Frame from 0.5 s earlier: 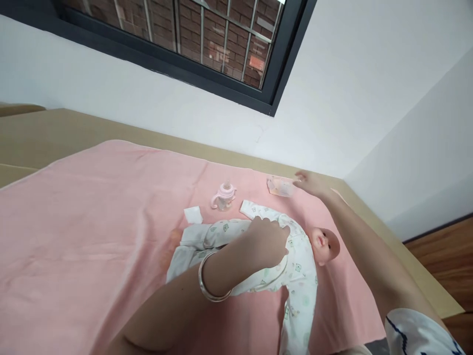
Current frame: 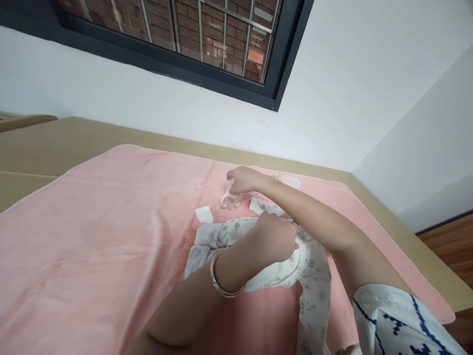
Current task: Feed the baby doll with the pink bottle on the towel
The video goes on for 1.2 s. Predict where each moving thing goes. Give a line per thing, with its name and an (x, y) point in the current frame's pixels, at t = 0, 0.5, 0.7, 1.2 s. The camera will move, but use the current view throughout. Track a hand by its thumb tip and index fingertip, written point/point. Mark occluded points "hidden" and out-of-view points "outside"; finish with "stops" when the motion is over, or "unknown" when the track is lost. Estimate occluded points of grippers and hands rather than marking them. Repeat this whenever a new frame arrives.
pink baby bottle with handles: (231, 197) (276, 187) (304, 197) (310, 201)
right hand: (234, 190)/(229, 181) (283, 188)/(280, 183) (309, 195)/(308, 193) (326, 184)/(329, 176)

